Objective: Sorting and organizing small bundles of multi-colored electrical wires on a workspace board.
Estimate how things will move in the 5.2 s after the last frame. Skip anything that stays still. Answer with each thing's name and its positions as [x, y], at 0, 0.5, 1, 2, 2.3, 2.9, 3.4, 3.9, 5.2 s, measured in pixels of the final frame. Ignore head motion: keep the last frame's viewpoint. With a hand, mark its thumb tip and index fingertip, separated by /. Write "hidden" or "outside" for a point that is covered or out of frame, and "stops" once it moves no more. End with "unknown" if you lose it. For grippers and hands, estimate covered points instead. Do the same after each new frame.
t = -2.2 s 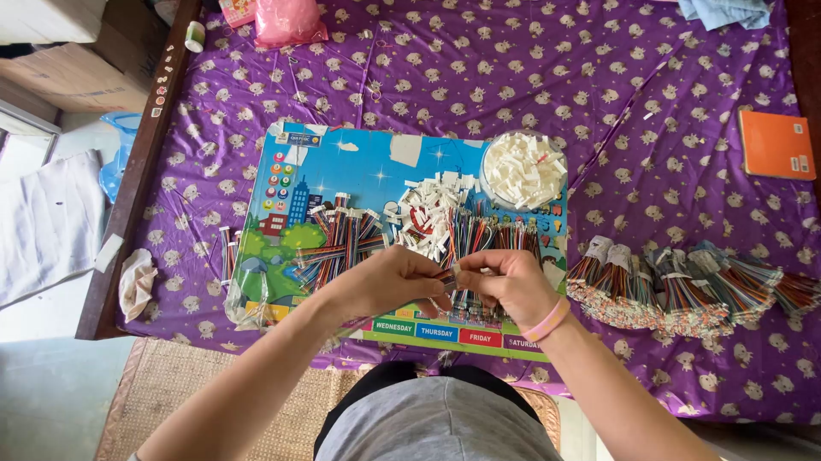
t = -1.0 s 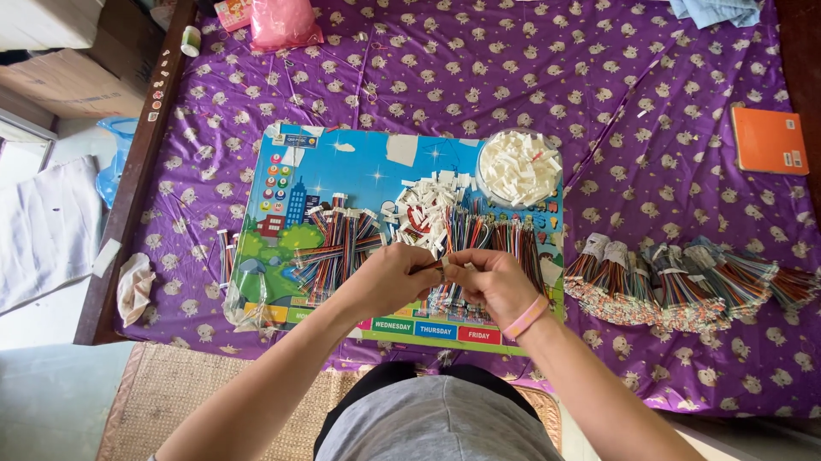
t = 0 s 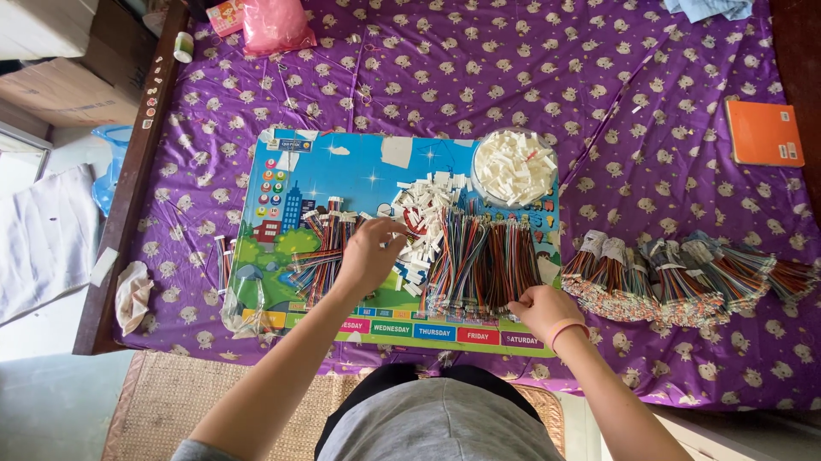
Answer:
multi-colored wire bundle: hidden [514, 269] [453, 226] [437, 226] [423, 246] [433, 297] [432, 301] [408, 286] [399, 310]
left hand: [404, 233]/[407, 226] [436, 260]/[442, 262] [460, 247]/[455, 268] [457, 242]/[465, 252] [409, 197]/[424, 198] [458, 252]/[449, 268] [460, 256]/[458, 266] [435, 241]/[440, 249] [448, 297]/[450, 300]
right hand: [510, 305]/[519, 314] [515, 291]/[518, 302] [485, 257]/[466, 273] [454, 283]/[456, 290] [445, 299]/[440, 304] [461, 213]/[457, 254] [453, 223]/[451, 245] [473, 238]/[461, 233] [457, 279]/[445, 271]

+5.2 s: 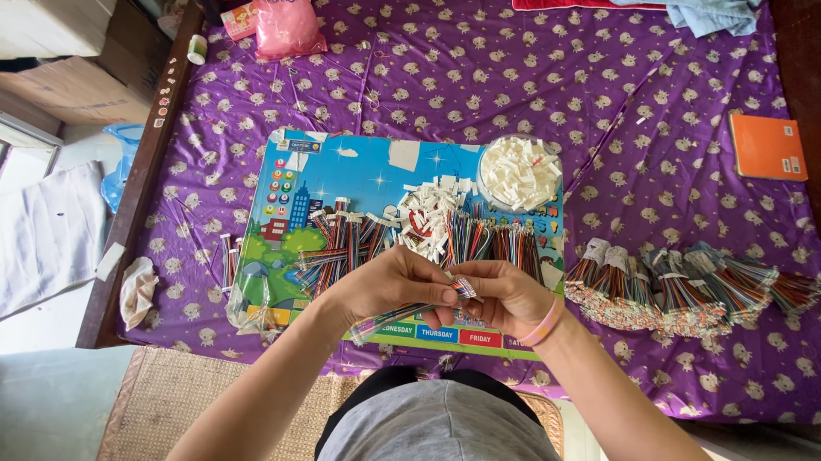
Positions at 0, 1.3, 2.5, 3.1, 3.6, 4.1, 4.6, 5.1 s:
multi-colored wire bundle: [405, 311] [393, 303] [393, 312] [394, 316] [415, 297] [438, 278] stops
left hand: [456, 299]/[457, 302] [448, 290]/[448, 297] [447, 293]/[448, 302] [447, 303]/[445, 313] [438, 295]/[444, 309] [444, 283]/[438, 308] [447, 284]/[442, 300] [442, 288]/[441, 298]
right hand: [463, 282]/[451, 275] [470, 278]/[460, 271] [455, 281]/[452, 277] [450, 295]/[448, 292] [451, 288]/[449, 286] stops

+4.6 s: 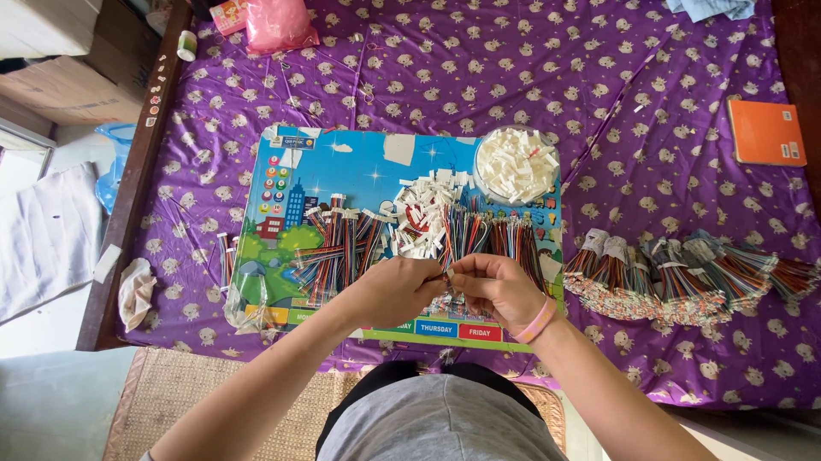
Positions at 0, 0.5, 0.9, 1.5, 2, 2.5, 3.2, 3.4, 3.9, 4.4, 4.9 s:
multi-colored wire bundle: [436, 278] [438, 275] [359, 244] [366, 241] stops
multi-colored wire bundle: hidden hidden hidden [485, 236] [453, 212] [430, 218] [435, 296] [436, 302] [435, 302] [414, 290] [408, 309]
left hand: [443, 278]/[440, 294] [440, 282]/[438, 292] [368, 223]/[355, 207] [470, 259]/[483, 258] [474, 251]/[479, 261] [428, 190]/[442, 195] [477, 259]/[468, 275] [478, 259]/[469, 281] [476, 264]/[460, 292] [452, 247]/[456, 259] [460, 280]/[463, 288]
right hand: [452, 279]/[452, 276] [448, 277]/[445, 275] [521, 291]/[529, 304] [519, 265]/[522, 282] [468, 267]/[466, 288] [459, 278]/[458, 297] [459, 223]/[455, 239] [460, 222]/[458, 242] [463, 229]/[462, 251] [483, 230]/[464, 216] [461, 280]/[446, 269]

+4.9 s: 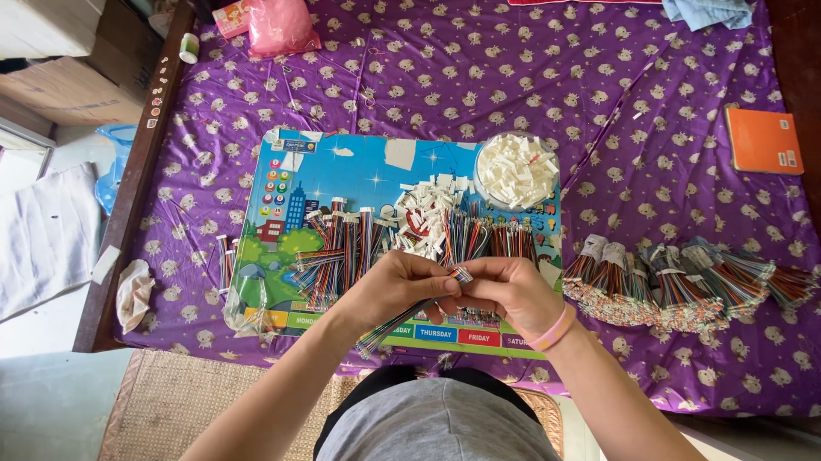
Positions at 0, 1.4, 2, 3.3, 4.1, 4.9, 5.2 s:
multi-colored wire bundle: [408, 314] [393, 306] [391, 308] [412, 307] [439, 275] [439, 280] [383, 266]
left hand: [460, 286]/[463, 293] [456, 297]/[454, 305] [454, 294]/[455, 304] [438, 299]/[444, 314] [447, 279]/[438, 299] [440, 285]/[436, 304] [414, 255]/[421, 259]
right hand: [460, 286]/[446, 274] [478, 283]/[466, 277] [476, 282]/[463, 278] [453, 292]/[450, 289] [456, 276]/[453, 272] [456, 280]/[453, 277] [490, 266]/[488, 268]

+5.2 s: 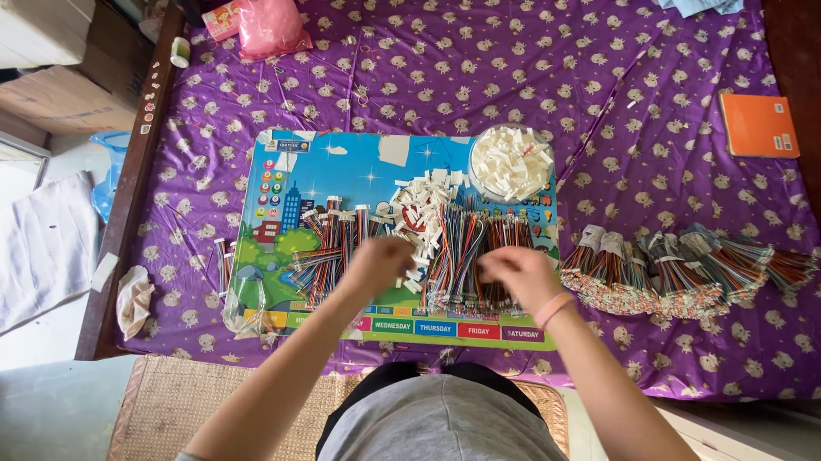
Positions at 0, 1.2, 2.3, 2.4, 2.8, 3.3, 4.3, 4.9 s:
multi-colored wire bundle: [377, 262] [367, 245] stops
multi-colored wire bundle: hidden [450, 225] [422, 249] [427, 261] [437, 304] [421, 299] [406, 333] [385, 321]
left hand: [408, 251]/[416, 254] [455, 255]/[449, 266] [401, 191]/[418, 196] [433, 215]/[443, 228] [470, 263]/[472, 272] [458, 260]/[461, 270] [456, 308]/[458, 318] [441, 309]/[441, 314]
right hand: [485, 259]/[483, 261] [474, 265]/[461, 291] [448, 314]/[449, 334] [467, 265]/[461, 285] [454, 226]/[451, 254] [459, 236]/[449, 240] [459, 278]/[444, 263] [464, 296]/[454, 291]

